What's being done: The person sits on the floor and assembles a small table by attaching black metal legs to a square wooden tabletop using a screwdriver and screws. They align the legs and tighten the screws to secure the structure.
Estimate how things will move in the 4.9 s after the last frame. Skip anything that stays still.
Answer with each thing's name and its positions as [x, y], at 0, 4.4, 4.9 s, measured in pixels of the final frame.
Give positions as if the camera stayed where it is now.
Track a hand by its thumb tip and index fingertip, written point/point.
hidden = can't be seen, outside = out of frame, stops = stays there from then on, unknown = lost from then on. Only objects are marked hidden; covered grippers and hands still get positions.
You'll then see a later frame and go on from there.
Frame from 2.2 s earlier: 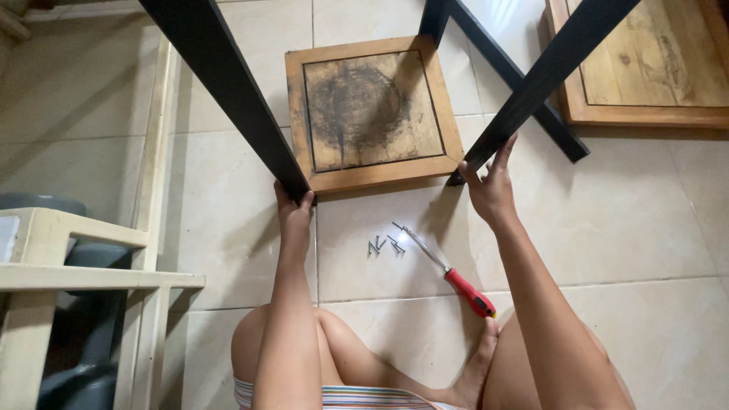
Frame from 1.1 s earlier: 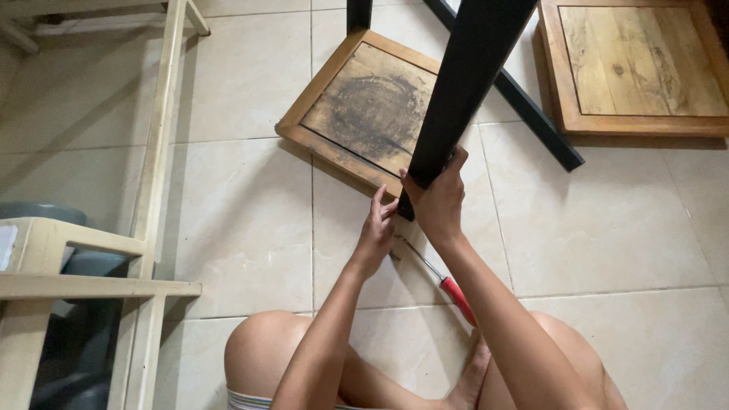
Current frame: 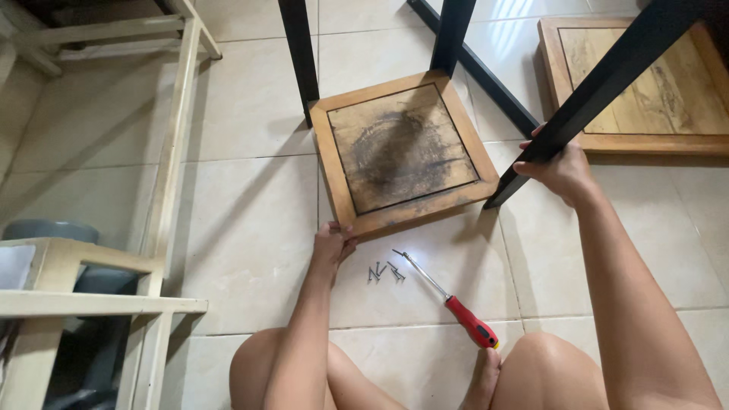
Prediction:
stained wooden tabletop with black legs: [402, 151] [358, 153] [363, 154]
left hand: [352, 229]/[347, 227] [358, 186]/[306, 170] [360, 186]/[310, 176]

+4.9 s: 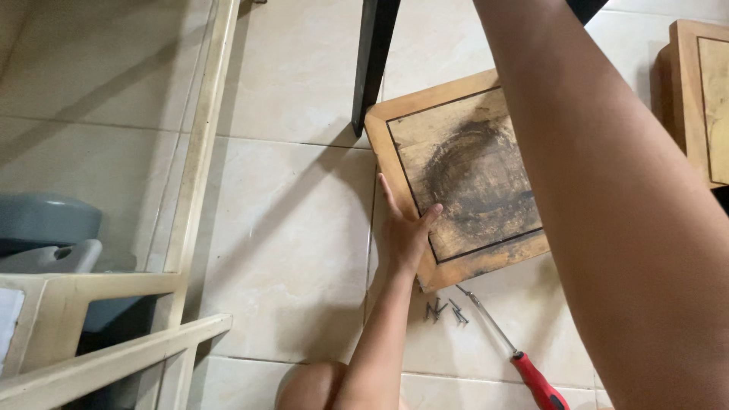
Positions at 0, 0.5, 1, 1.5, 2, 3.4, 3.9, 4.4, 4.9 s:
stained wooden tabletop with black legs: [467, 177] [488, 193] [483, 174] [488, 176] [490, 179] outside outside [562, 321] [556, 289]
black metal table leg: hidden [625, 123] [625, 123] [609, 116] [623, 199] hidden [508, 204] [400, 150] [419, 158]
left hand: [442, 205]/[376, 176] [444, 215]/[378, 179] [412, 248]/[413, 254] [413, 256]/[415, 261] [416, 254]/[417, 259] outside [439, 335]/[403, 307] [441, 305]/[402, 249] [446, 295]/[411, 239]

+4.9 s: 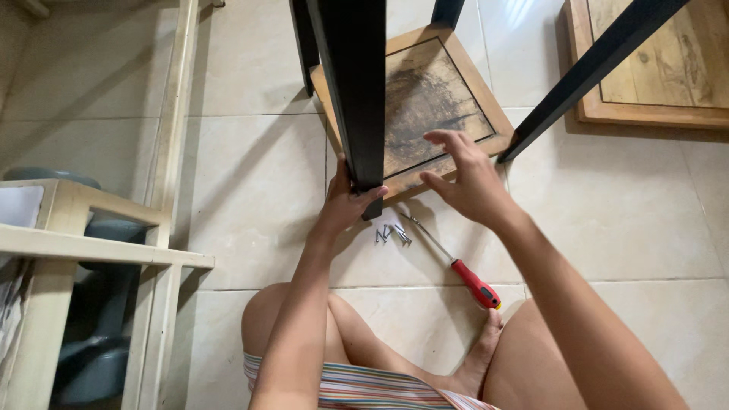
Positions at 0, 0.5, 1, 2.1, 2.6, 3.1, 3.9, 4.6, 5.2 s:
stained wooden tabletop with black legs: [424, 114] [436, 103] [412, 78] [463, 85] [452, 98] [446, 106] [452, 102] [447, 99] [466, 93]
black metal table leg: [354, 91] [381, 65] [499, 47] [654, 52] [607, 60] [615, 75] [636, 93] [608, 98] [604, 82]
left hand: [386, 188]/[356, 152] [395, 184]/[370, 160] [470, 155]/[438, 142] [479, 153]/[448, 117] [359, 7]/outside [355, 67]/[332, 35] [336, 41]/[321, 36] [335, 39]/[322, 38] [399, 113]/[366, 95]
right hand: [428, 177]/[433, 142] [409, 171]/[443, 167] [452, 144]/[464, 125] [508, 174]/[527, 147] [510, 173]/[536, 127] [523, 173]/[536, 146] [539, 168]/[548, 132] [532, 168]/[539, 137] [530, 165]/[538, 137]

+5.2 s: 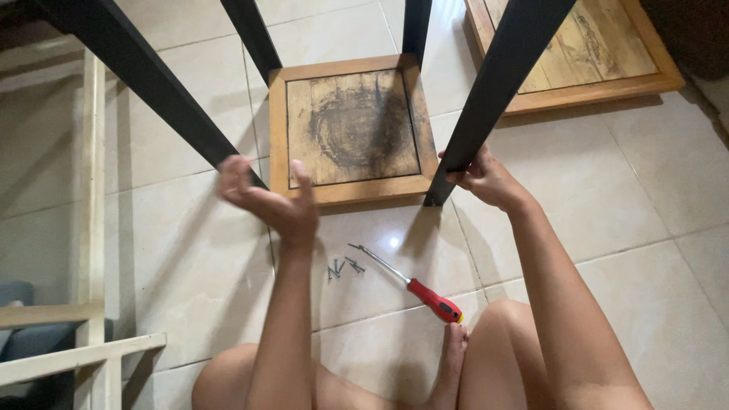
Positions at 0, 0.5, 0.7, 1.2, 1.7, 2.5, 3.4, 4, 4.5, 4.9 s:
black metal table leg: [496, 85] [551, 112] [543, 123] [532, 97] [504, 87] [512, 56] [556, 6] [552, 19] [518, 22] [538, 26]
red-handled screwdriver: [417, 287] [417, 287] [417, 287] [417, 287] [417, 287] [417, 287] [422, 282] [425, 279] [440, 273] [441, 278]
left hand: [289, 161]/[240, 155] [402, 188]/[408, 192] [406, 181]/[412, 183] [413, 185]/[416, 189] [412, 188]/[418, 194] [505, 122]/[496, 72] [509, 131]/[516, 84] [513, 128]/[515, 70] [502, 125]/[491, 68] [511, 128]/[508, 75]
right hand: [450, 176]/[451, 146] [468, 181]/[466, 148] [469, 180]/[472, 145] [456, 171]/[462, 141] [448, 172]/[450, 139] [451, 180]/[452, 160] [410, 296]/[415, 290] [422, 297]/[427, 286] [439, 289]/[452, 279] [438, 295]/[451, 283]

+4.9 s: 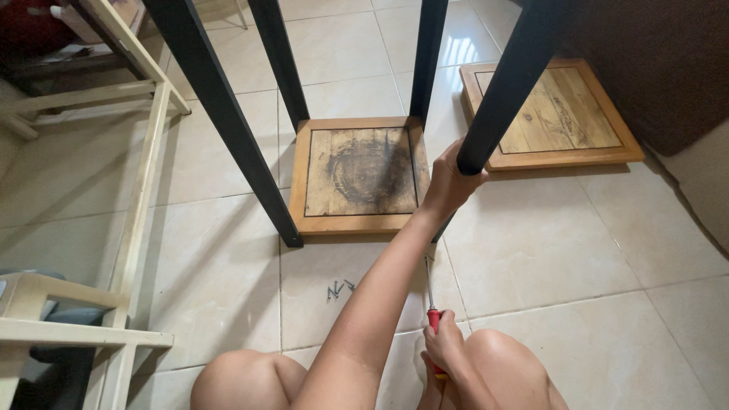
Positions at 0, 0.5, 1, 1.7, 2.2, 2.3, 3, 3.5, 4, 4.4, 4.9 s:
black metal table leg: [501, 100] [484, 103] [470, 114] [488, 128] [477, 127] [476, 128] [474, 126] [477, 130] [475, 125] [467, 133] [471, 132]
red-handled screwdriver: [434, 317] [434, 316] [437, 313] [414, 317] [439, 309] [437, 309] [436, 308] [438, 308] [437, 315] stops
left hand: [485, 170]/[482, 131] [478, 165]/[470, 135] [472, 167]/[466, 139] [480, 170]/[477, 130] [475, 167]/[471, 125] [476, 166]/[471, 128] [475, 165]/[468, 126] [479, 164]/[474, 130] [473, 165]/[469, 134] stops
right hand: [430, 325]/[442, 316] [429, 324]/[442, 313] [432, 318]/[443, 312] [412, 320]/[417, 320] [433, 308]/[442, 304] [432, 308]/[440, 304] [431, 306]/[439, 304] [434, 304]/[443, 301] stops

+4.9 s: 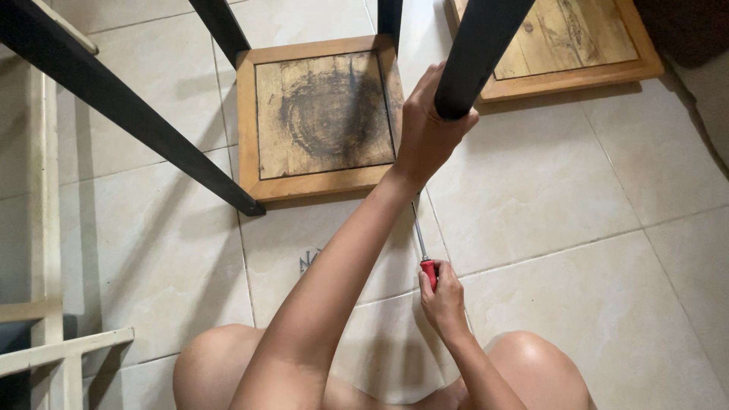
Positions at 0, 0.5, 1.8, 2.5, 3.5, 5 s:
left hand: [473, 108]/[473, 67] [475, 105]/[469, 46] [471, 115]/[469, 74] [475, 117]/[471, 68] [468, 113]/[456, 63] [473, 113]/[462, 59]

